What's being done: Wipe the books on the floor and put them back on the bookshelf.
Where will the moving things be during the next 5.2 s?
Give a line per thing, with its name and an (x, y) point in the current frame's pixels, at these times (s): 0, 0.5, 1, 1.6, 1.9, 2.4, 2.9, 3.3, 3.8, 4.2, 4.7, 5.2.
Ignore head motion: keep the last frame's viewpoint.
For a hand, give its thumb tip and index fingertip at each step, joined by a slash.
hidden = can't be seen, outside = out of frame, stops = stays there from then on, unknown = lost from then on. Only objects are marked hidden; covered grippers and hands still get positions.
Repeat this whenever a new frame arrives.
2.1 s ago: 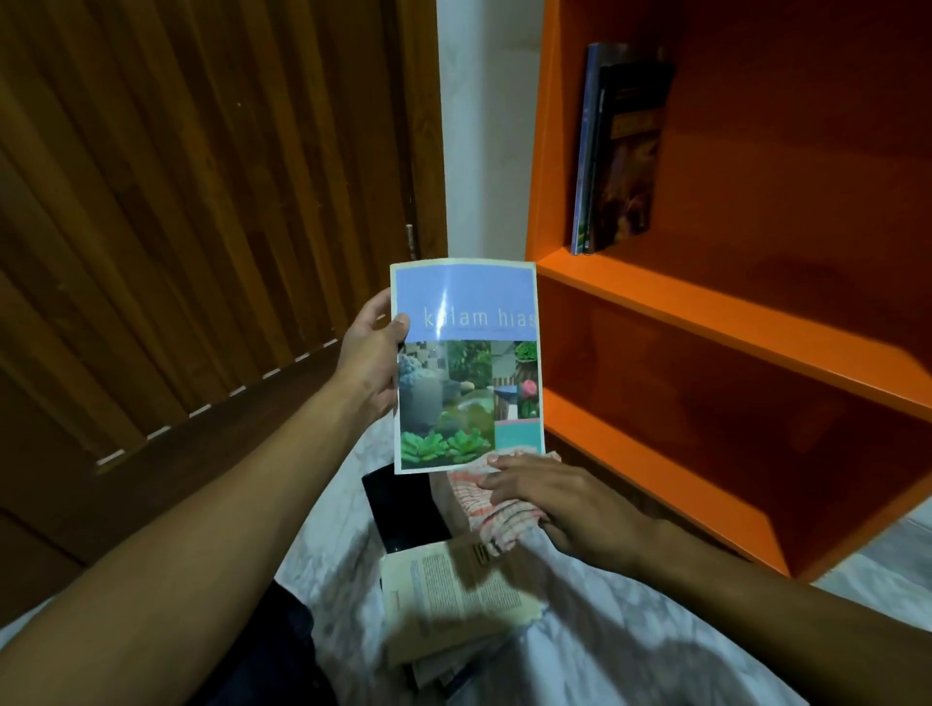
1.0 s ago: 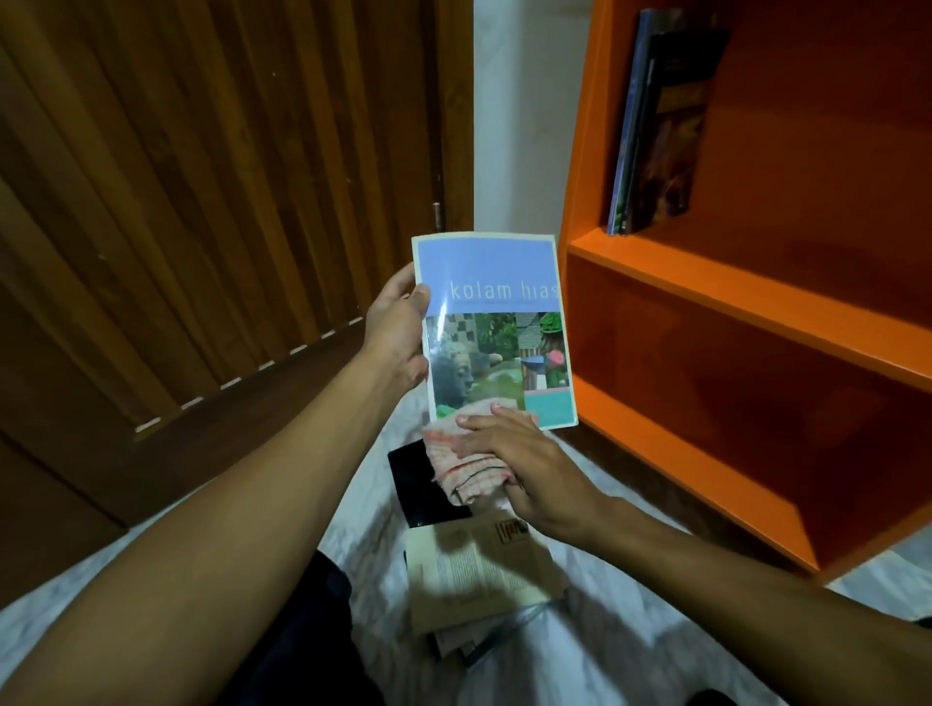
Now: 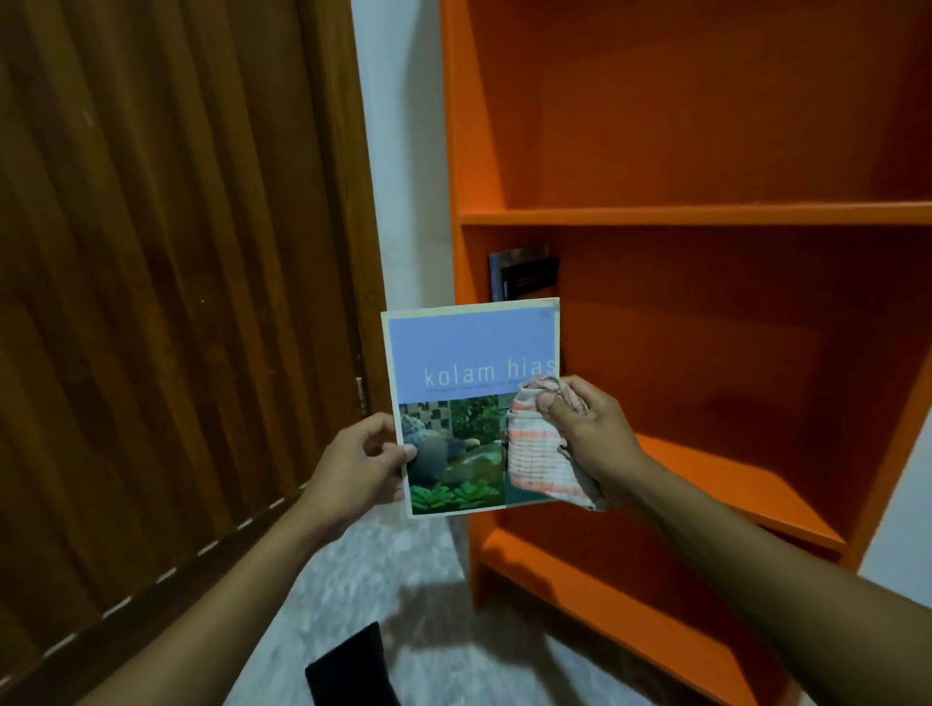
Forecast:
white cloth with orange stripes: (543, 448) (595, 399) (599, 409) (561, 499) (536, 579) (515, 628) (528, 634) (546, 593) (542, 513) (540, 507) (586, 423) (468, 609)
"kolam hias" garden book: (475, 408) (543, 336) (539, 327) stops
pale green "Kompilasi Hukum Telematika" book: outside outside outside outside outside outside outside outside (444, 529) (455, 557) (461, 559) (433, 543)
left hand: (409, 444)/(413, 443) (504, 369)/(503, 375) (509, 363)/(511, 357) (462, 452)/(454, 445) (427, 624)/(415, 599) outside outside (411, 680)/(409, 662) (402, 532)/(405, 508) (415, 516)/(420, 504) (412, 506)/(424, 504) (381, 503)/(399, 500)
right hand: (546, 393)/(536, 393) (603, 353)/(617, 339) (602, 367)/(612, 359) (560, 466)/(552, 465) (527, 569)/(521, 561) (512, 614)/(511, 620) (520, 619)/(518, 625) (548, 580)/(543, 576) (531, 514)/(528, 490) (508, 516)/(503, 497) (573, 433)/(591, 395) (505, 628)/(461, 599)

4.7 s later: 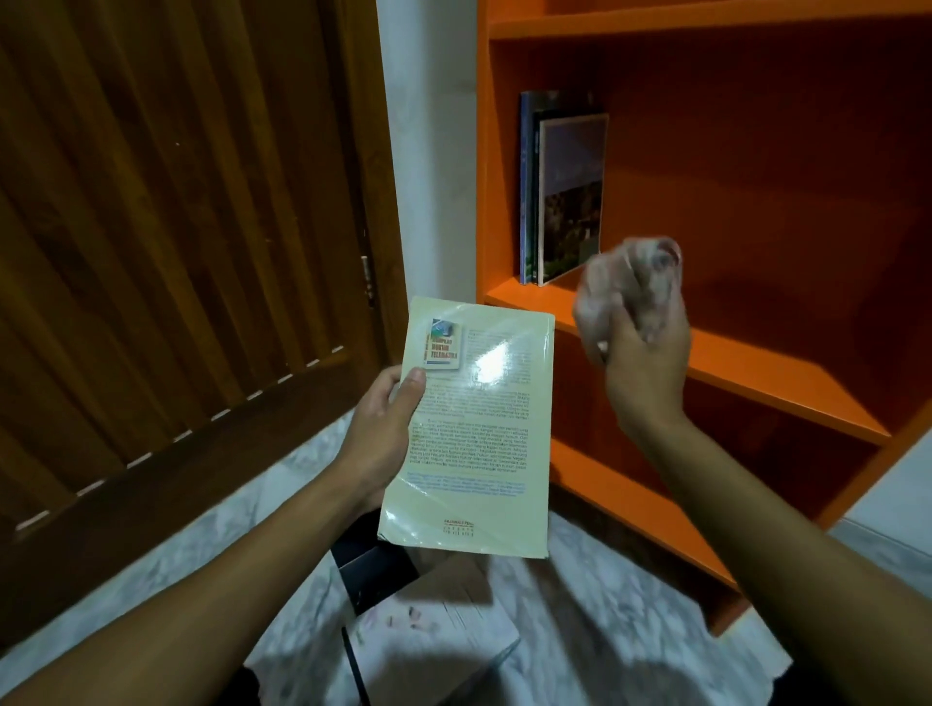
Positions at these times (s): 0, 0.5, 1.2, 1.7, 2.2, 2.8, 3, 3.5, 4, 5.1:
white cloth with orange stripes: (626, 291) (478, 475) (443, 321) (423, 537) (541, 478) (546, 443) (541, 451) (470, 471) (594, 396) (518, 420)
pale green "Kompilasi Hukum Telematika" book: (473, 426) (444, 411) (468, 443) (426, 397) (416, 397) (458, 419) (457, 433) (414, 409) (470, 446) (435, 427)
left hand: (422, 374)/(435, 374) (388, 370)/(408, 370) (412, 369)/(433, 375) (362, 371)/(384, 368) (361, 363)/(379, 357) (397, 373)/(421, 370) (413, 382)/(395, 367) (440, 414)/(345, 380) (414, 372)/(407, 359) (364, 349)/(370, 339)
right hand: (610, 302)/(636, 259) (515, 494)/(471, 465) (475, 342)/(446, 288) (474, 529)/(422, 522) (551, 458)/(542, 453) (514, 440)/(490, 433) (491, 470)/(490, 441) (489, 516)/(468, 451) (608, 378)/(608, 358) (532, 421)/(512, 374)

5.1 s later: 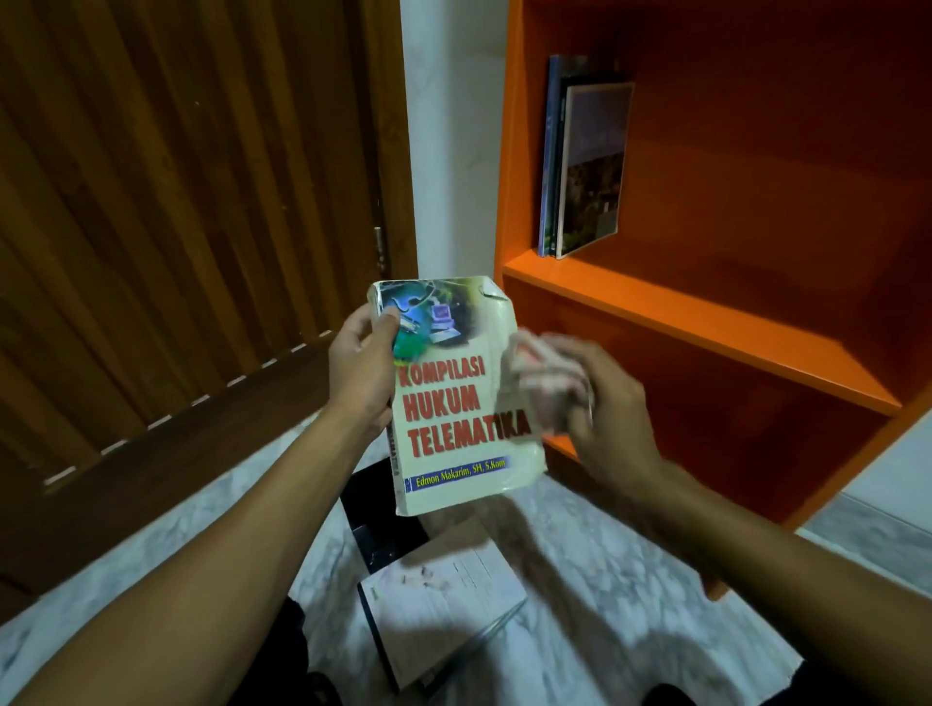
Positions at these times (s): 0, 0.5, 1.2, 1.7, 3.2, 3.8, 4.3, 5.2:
white cloth with orange stripes: (546, 381) (437, 427) (564, 462) (640, 286) (589, 360) (529, 484) (530, 486) (599, 335)
pale green "Kompilasi Hukum Telematika" book: (456, 393) (452, 373) (489, 401) (556, 232) (616, 171) stops
white "Allah" book: (441, 600) (441, 600) (441, 600) (441, 600) (441, 600) (444, 596) (443, 592) (468, 363)
left hand: (393, 313)/(397, 304) (394, 313)/(406, 311) (448, 303)/(460, 283) (512, 257)/(513, 221) (487, 296)/(487, 291) (444, 581)/(413, 537) (440, 577)/(420, 543) (419, 339)/(421, 342)
right hand: (560, 383)/(542, 337) (474, 440)/(431, 411) (539, 404)/(529, 373) (635, 221)/(626, 213) (609, 324)/(596, 334) (545, 446)/(543, 456) (536, 459)/(526, 459) (620, 314)/(607, 305)

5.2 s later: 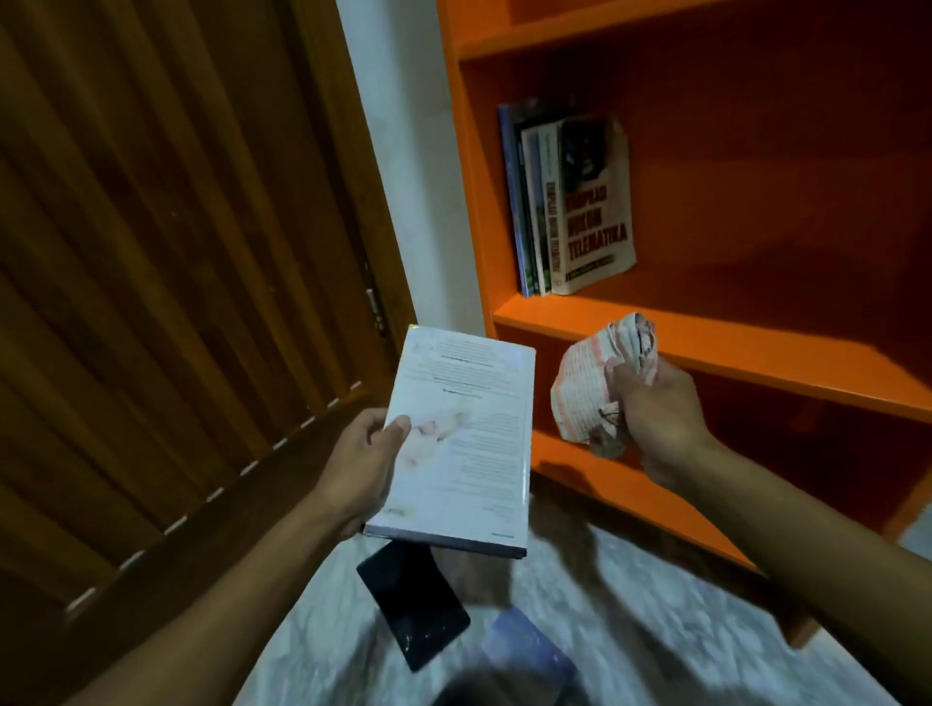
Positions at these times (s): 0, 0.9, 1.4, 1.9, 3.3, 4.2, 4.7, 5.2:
white cloth with orange stripes: (597, 383) (503, 524) (557, 366) (486, 464) (565, 492) (486, 479) (630, 358) (502, 468)
white "Allah" book: (459, 440) (480, 416) (480, 472) (502, 475) (487, 418) (457, 424) (498, 487) (492, 459)
left hand: (407, 416)/(412, 418) (421, 408)/(417, 376) (425, 435)/(434, 398) (447, 439)/(453, 409) (433, 404)/(392, 368) (411, 390)/(360, 352) (442, 416)/(411, 357) (428, 406)/(406, 365)
right hand: (616, 358)/(600, 349) (531, 529)/(502, 520) (579, 389)/(553, 347) (510, 503)/(464, 471) (525, 450)/(526, 423) (516, 514)/(480, 466) (657, 302)/(628, 309) (479, 546)/(457, 504)

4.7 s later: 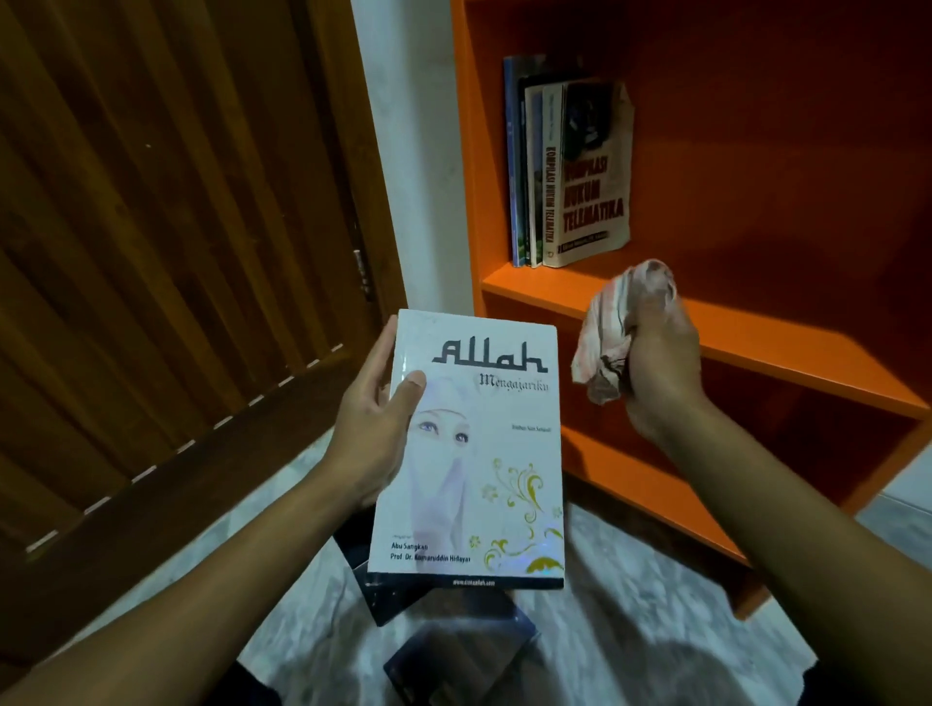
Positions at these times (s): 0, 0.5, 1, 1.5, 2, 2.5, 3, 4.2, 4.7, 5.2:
white cloth with orange stripes: (616, 329) (479, 430) (446, 498) (462, 351) (399, 528) (499, 492) (518, 487) (689, 257) (669, 278) (613, 395)
white "Allah" book: (473, 447) (469, 422) (418, 417) (478, 484) (409, 408) (358, 419) (442, 421) (608, 155) (619, 152) (612, 166)
left hand: (422, 374)/(394, 312) (408, 365)/(389, 322) (356, 359)/(334, 322) (434, 385)/(429, 336) (345, 360)/(323, 326) (299, 349)/(267, 312) (369, 339)/(348, 295) (554, 221)/(554, 212) (572, 208)/(540, 191) (505, 321)/(498, 313)
right hand: (648, 273)/(618, 280) (450, 504)/(431, 463) (452, 532)/(422, 522) (462, 384)/(451, 338) (429, 546)/(385, 539) (510, 465)/(478, 467) (484, 446)/(490, 416) (687, 187)/(704, 173) (665, 217)/(676, 205) (600, 348)/(603, 341)

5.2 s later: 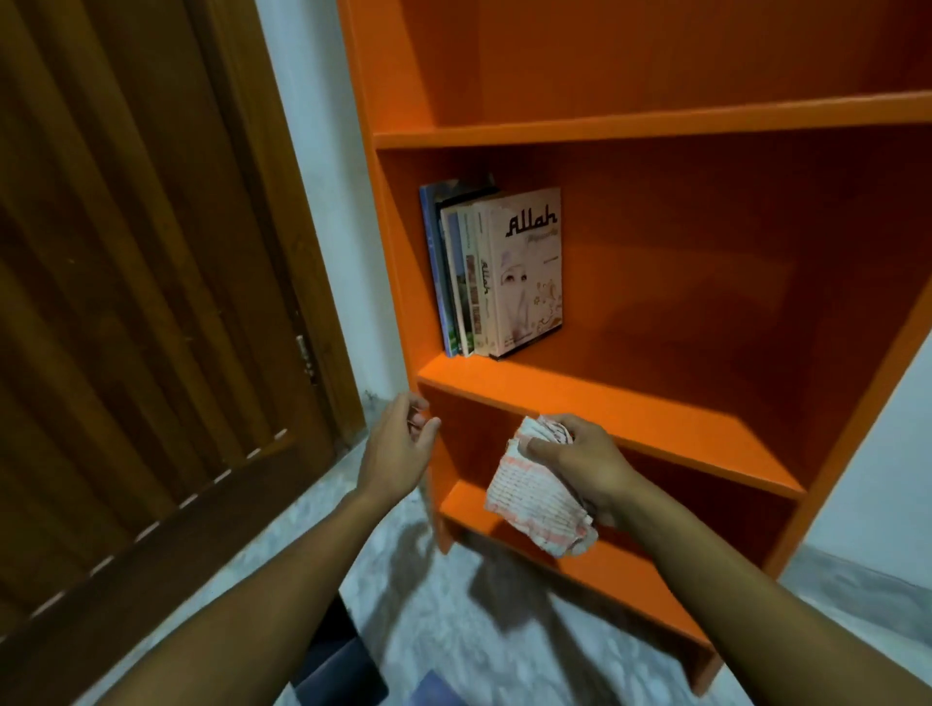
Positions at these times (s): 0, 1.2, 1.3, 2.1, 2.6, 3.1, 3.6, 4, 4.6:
white cloth with orange stripes: (537, 489) (482, 632) (478, 631) (483, 611) (491, 567) (500, 552) (518, 514) (466, 483) (416, 638)
blue paperback book: (435, 691) outside outside outside (379, 577) (397, 590) (380, 603) (408, 615) (325, 579)
left hand: (436, 416)/(429, 409) outside outside (401, 679)/(393, 685) (368, 521)/(382, 522) (383, 516)/(373, 490) (364, 501)/(383, 498) (388, 507)/(411, 503) (299, 493)/(318, 502)
right hand: (521, 444)/(526, 435) (457, 594)/(464, 596) (455, 594)/(460, 595) (467, 575)/(472, 570) (501, 529)/(487, 530) (463, 530)/(450, 513) (513, 494)/(499, 495) (491, 540)/(462, 458) (450, 638)/(416, 623)

